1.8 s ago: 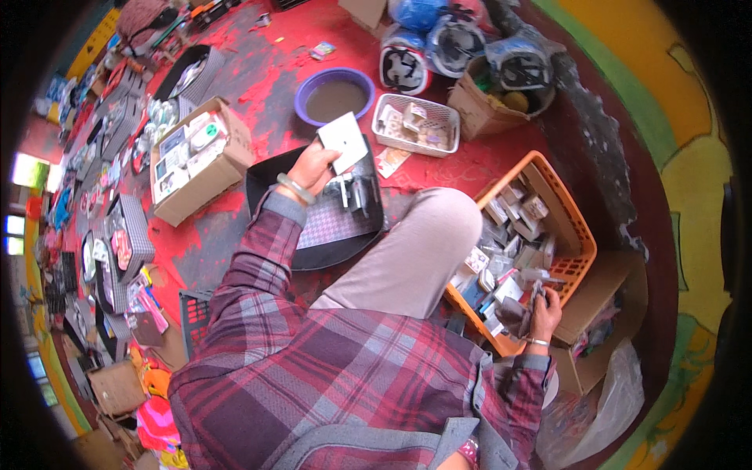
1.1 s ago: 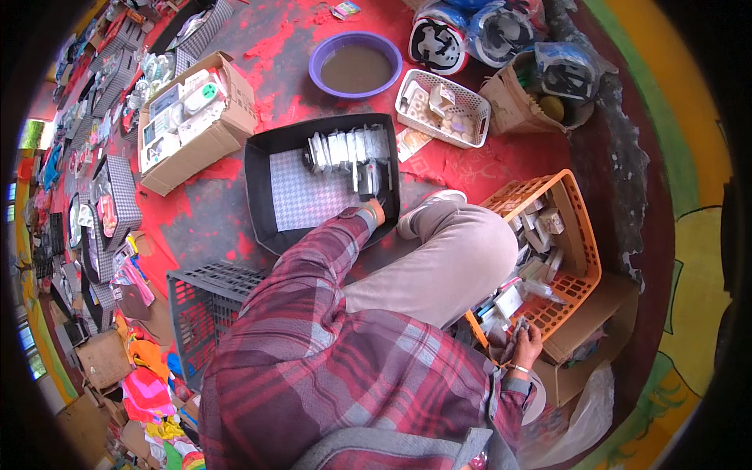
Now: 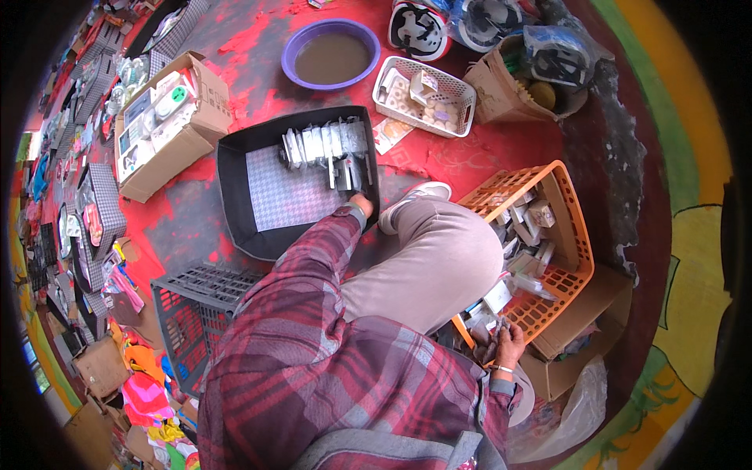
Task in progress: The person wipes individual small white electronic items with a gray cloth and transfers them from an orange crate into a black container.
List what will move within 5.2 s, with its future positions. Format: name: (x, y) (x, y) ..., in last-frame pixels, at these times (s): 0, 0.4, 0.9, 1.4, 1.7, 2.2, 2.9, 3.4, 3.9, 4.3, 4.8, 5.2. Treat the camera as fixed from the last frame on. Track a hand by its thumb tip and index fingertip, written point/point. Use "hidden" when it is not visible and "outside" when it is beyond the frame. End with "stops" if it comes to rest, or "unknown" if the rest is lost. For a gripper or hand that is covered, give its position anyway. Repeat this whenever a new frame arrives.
white square box with printed back: hidden hidden hidden hidden hidden hidden hidden hidden (501, 299) (501, 299) (498, 300) (551, 312)
gray cloth: (489, 345) (486, 342) (485, 344) (485, 341) (485, 342) (485, 341) (492, 336) (555, 373) (577, 381) (581, 376) (570, 376) (590, 374)
left hand: (369, 201)/(365, 197) (363, 206)/(360, 206) (365, 200)/(364, 202) (330, 176)/(323, 174) (329, 179)/(327, 177) (323, 179)/(323, 177) (325, 179)/(311, 168) (404, 94)/(405, 85) (542, 259)/(542, 251) (466, 291)/(473, 275) (476, 296)/(497, 283) (544, 295)/(537, 296)
right hand: (503, 329)/(505, 323) (499, 326)/(503, 321) (499, 326)/(502, 322) (498, 324)/(501, 320) (497, 324)/(500, 320) (497, 324)/(500, 318) (508, 323)/(510, 316) (564, 373)/(572, 364) (596, 383)/(605, 370) (592, 385)/(597, 374) (574, 392)/(577, 382) (598, 371)/(602, 358)

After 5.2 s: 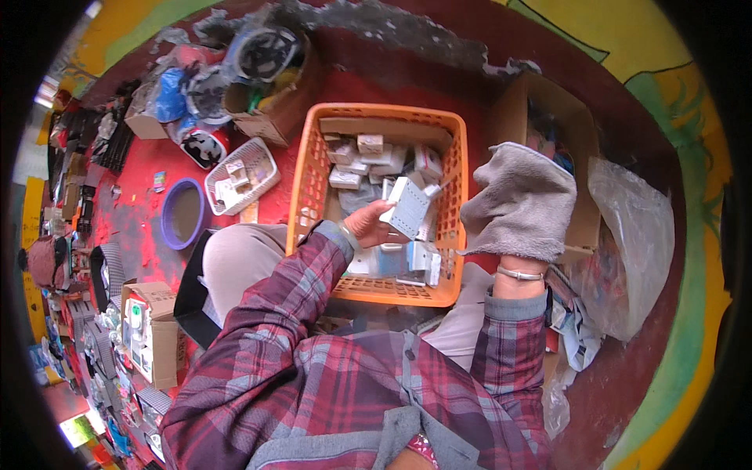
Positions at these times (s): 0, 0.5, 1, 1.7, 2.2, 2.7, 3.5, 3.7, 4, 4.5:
white square box with printed back: (407, 208) (361, 196) (362, 203) (364, 193) (370, 198) (353, 200) (358, 169) (356, 169) (360, 177) (367, 190)
gray cloth: (523, 204) (430, 218) (405, 203) (443, 184) (421, 207) (397, 208) (416, 190) (406, 199) (408, 204) (442, 180)
left hand: (391, 203)/(413, 205) (339, 172)/(390, 176) (368, 198)/(397, 208) (351, 177)/(388, 181) (385, 225)/(364, 175) (379, 241)/(367, 158) (356, 181)/(367, 165) (355, 183)/(367, 166) (365, 194)/(372, 177) (354, 180)/(373, 170)
right hand: (520, 192)/(518, 173) (389, 189)/(403, 153) (379, 181)/(385, 161) (452, 147)/(422, 143) (394, 182)/(388, 184) (385, 184)/(375, 180) (417, 168)/(403, 152) (400, 177)/(391, 155) (404, 181)/(393, 165) (449, 150)/(431, 152)

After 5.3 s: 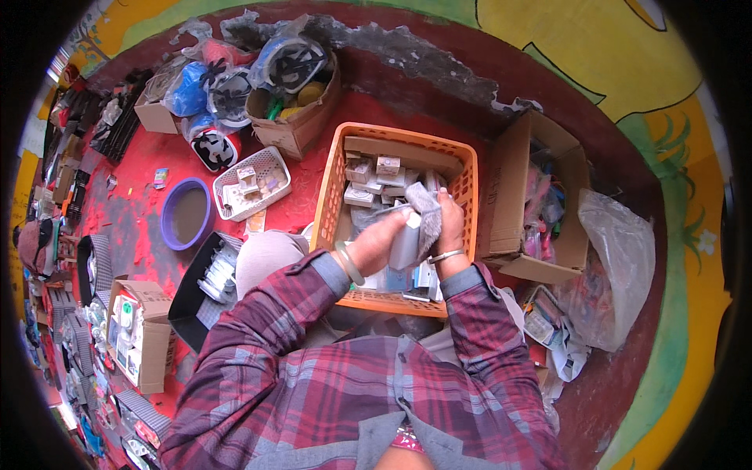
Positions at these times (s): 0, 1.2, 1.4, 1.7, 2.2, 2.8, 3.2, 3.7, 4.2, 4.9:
white square box with printed back: (407, 241) (411, 234) (410, 216) (414, 218) (419, 221) (404, 228) (408, 228) (405, 214) (401, 199) (397, 231)
gray cloth: (424, 211) (405, 199) (457, 187) (396, 201) (438, 194) (407, 199) (417, 198) (399, 208) (439, 205) (402, 199)
left hand: (402, 208)/(424, 216) (398, 216)/(424, 210) (405, 218)/(421, 193) (410, 233)/(414, 211) (410, 241)/(420, 205) (403, 240)/(413, 216) (403, 242)/(412, 218) (406, 241)/(410, 222) (402, 225)/(410, 194) (379, 191)/(412, 190)
right hand: (440, 190)/(424, 198) (438, 190)/(425, 188) (476, 179)/(461, 167) (401, 216)/(394, 201) (464, 182)/(450, 178) (416, 198)/(407, 189) (420, 197)/(406, 191) (409, 203)/(399, 195) (462, 183)/(448, 180) (411, 198)/(415, 178)

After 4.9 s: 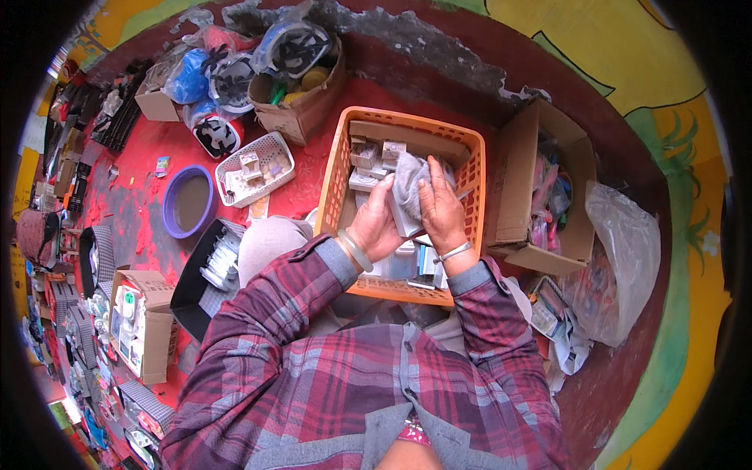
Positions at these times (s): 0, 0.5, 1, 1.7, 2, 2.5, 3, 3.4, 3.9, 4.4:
white square box with printed back: (405, 217) (402, 180) (400, 188) (406, 184) (405, 190) (411, 187) (407, 193) (406, 187) stops
gray cloth: (411, 184) (446, 176) (419, 193) (452, 184) (413, 198) (450, 202) (425, 203) (455, 189) (389, 190) (454, 193)
left hand: (388, 176)/(421, 176) (372, 158)/(411, 152) (380, 167)/(416, 164) (374, 159)/(414, 158) (380, 166)/(417, 165) (379, 162)/(420, 162) (384, 170)/(417, 169) (377, 164)/(407, 165) (377, 179)/(401, 181) (374, 169)/(397, 168)
right hand: (420, 183)/(425, 164) (454, 178)/(461, 167) (422, 204)/(417, 189) (453, 187)/(459, 172) (423, 209)/(416, 189) (455, 186)/(459, 179) (423, 207)/(419, 196) (477, 167)/(466, 158) (383, 221)/(383, 199) (483, 165)/(466, 161)

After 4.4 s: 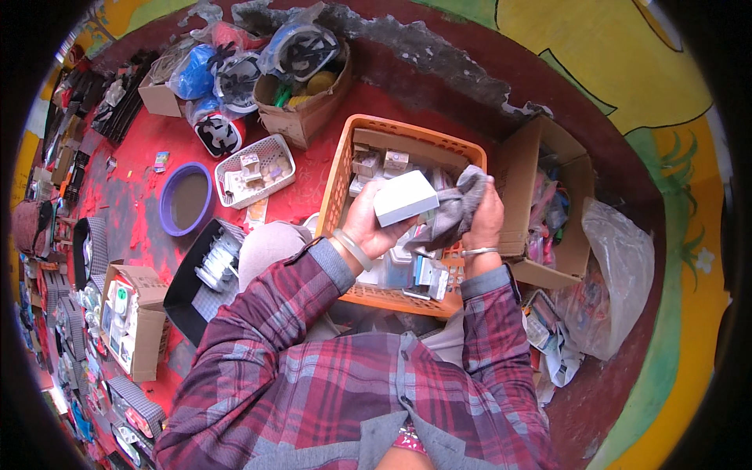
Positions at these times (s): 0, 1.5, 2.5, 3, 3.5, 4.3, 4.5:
white square box with printed back: (405, 197) (440, 211) (421, 210) (419, 188) (429, 200) (398, 203) (383, 217)
gray cloth: (456, 207) (472, 199) (448, 194) (463, 202) (466, 192) (480, 188) (393, 201)
left hand: (379, 179)/(402, 180) (437, 235)/(433, 205) (423, 229)/(425, 211) (414, 198)/(422, 186) (417, 197)/(422, 195) (372, 170)/(415, 171) (379, 186)/(408, 185)
right hand: (486, 181)/(469, 176) (489, 197)/(468, 183) (461, 184)/(447, 184) (491, 182)/(466, 169) (464, 189)/(456, 175) (521, 189)/(492, 165) (389, 232)/(391, 193)

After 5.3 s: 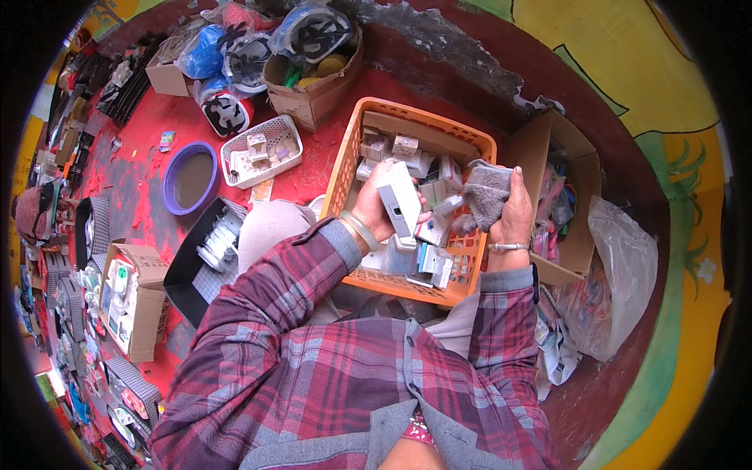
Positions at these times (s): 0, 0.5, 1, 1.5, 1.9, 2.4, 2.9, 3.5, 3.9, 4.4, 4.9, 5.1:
white square box with printed back: (399, 200) (400, 192) (420, 192) (421, 193) (417, 192) (423, 186) (420, 196) (418, 191) (422, 186) (421, 188) (421, 195) (422, 198)
gray cloth: (486, 193) (416, 174) (457, 194) (432, 204) (424, 212) (430, 233) (476, 201) (446, 217) (439, 221) (431, 219) (424, 227) (431, 234)
left hand: (383, 156)/(413, 175) (388, 166)/(419, 171) (399, 156)/(428, 166) (410, 169)/(430, 174) (406, 168)/(425, 174) (427, 188)/(430, 173) (420, 176)/(433, 183) (408, 160)/(430, 171) (423, 181)/(428, 177) (419, 178)/(430, 180) stops
right hand: (518, 169)/(495, 167) (411, 210)/(410, 181) (466, 179)/(462, 169) (436, 201)/(436, 194) (426, 201)/(427, 196) (435, 201)/(435, 207) (431, 215)/(433, 216) (441, 203)/(442, 200) (434, 203)/(436, 202) stops

